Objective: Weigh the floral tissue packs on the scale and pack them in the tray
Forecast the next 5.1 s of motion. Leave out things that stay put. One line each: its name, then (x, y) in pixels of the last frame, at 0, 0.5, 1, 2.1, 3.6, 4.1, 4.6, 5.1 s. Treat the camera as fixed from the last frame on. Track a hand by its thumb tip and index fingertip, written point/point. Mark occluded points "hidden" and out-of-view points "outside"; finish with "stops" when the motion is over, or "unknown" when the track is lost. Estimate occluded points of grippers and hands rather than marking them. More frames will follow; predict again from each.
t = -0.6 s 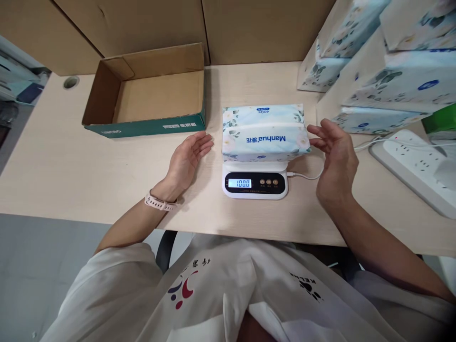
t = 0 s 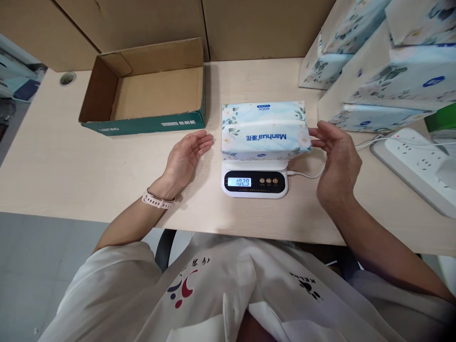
floral tissue pack: (264, 130) (264, 130) (264, 130) (264, 130) (398, 192) (407, 190) stops
floral tissue pack: (351, 23) (351, 23) (351, 23) (351, 23) (351, 23) (351, 23) outside outside
left hand: (197, 133)/(205, 134) (200, 135)/(206, 134) (201, 136)/(207, 135) (201, 134)/(207, 134) (437, 267)/(393, 180) outside unknown
right hand: (342, 141)/(317, 122) (342, 143)/(314, 126) (340, 144)/(313, 127) (330, 146)/(308, 130) outside unknown

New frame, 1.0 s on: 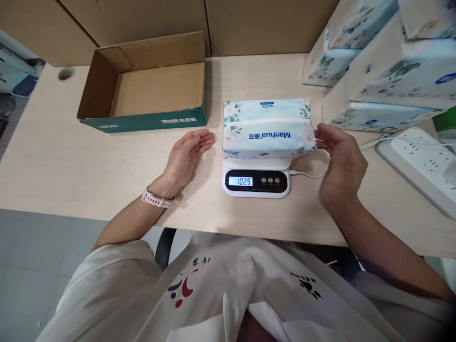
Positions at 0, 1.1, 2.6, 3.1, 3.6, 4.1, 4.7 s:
floral tissue pack: (268, 128) (268, 128) (404, 193) (413, 192) stops
floral tissue pack: (358, 21) (358, 21) (358, 21) (358, 21) hidden outside (268, 98)
left hand: (201, 134)/(208, 133) (201, 132)/(208, 132) (448, 274)/(400, 181) unknown
right hand: (346, 143)/(317, 126) (335, 145)/(312, 129) outside unknown

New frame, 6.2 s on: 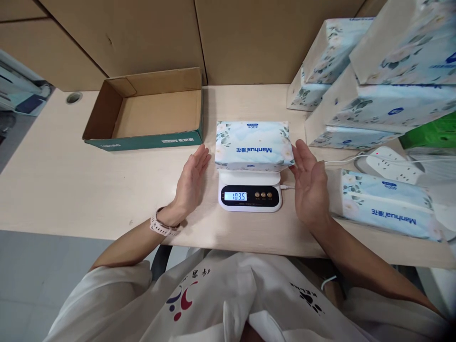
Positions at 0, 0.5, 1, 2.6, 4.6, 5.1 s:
left hand: (192, 150)/(207, 143) (193, 151)/(209, 142) (194, 151)/(211, 143) (197, 150)/(214, 142) (154, 79)/(128, 43) unknown

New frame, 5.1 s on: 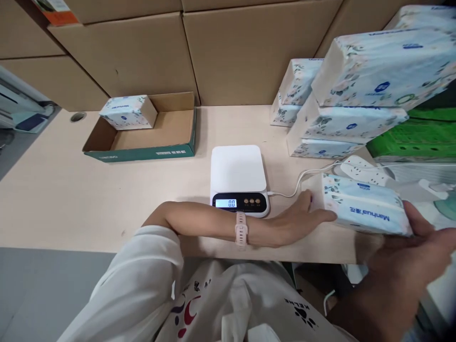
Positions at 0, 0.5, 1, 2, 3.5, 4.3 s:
floral tissue pack: (363, 204) (335, 164) (242, 160) (247, 160) stops
right hand: outside/(408, 201) (327, 194)/(354, 166) (289, 173)/(284, 149) (311, 170)/(288, 154) (333, 171)/(285, 155) (343, 168)/(289, 157)

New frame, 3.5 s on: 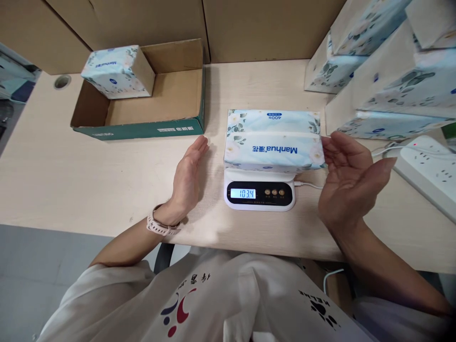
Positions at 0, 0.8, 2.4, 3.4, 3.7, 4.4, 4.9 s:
floral tissue pack: (435, 23) (435, 23) (435, 23) outside outside (267, 141) (267, 141)
floral tissue pack: (274, 140) (274, 140) (163, 62) (167, 65) stops
left hand: (193, 149)/(206, 137) (191, 149)/(207, 137) (166, 76)/(129, 43) unknown
right hand: (416, 161)/(330, 134) (441, 159)/(337, 138) (185, 88)/(185, 80) unknown

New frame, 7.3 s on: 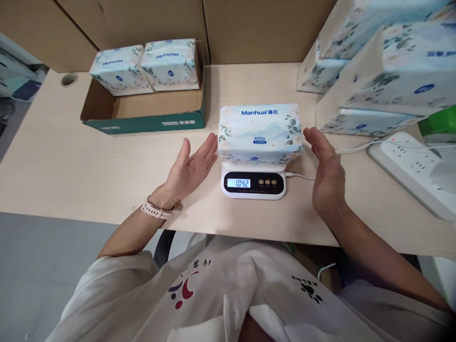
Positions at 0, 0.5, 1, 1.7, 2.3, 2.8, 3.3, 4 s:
floral tissue pack: (260, 133) (244, 114) (125, 94) (102, 98) (115, 96) stops
floral tissue pack: (399, 71) (399, 71) (399, 71) (399, 71) (326, 100) (271, 121) (261, 129) (265, 128)
right hand: (331, 158)/(309, 130) (270, 167)/(290, 109) (143, 125)/(143, 98) (156, 140)/(138, 99) unknown

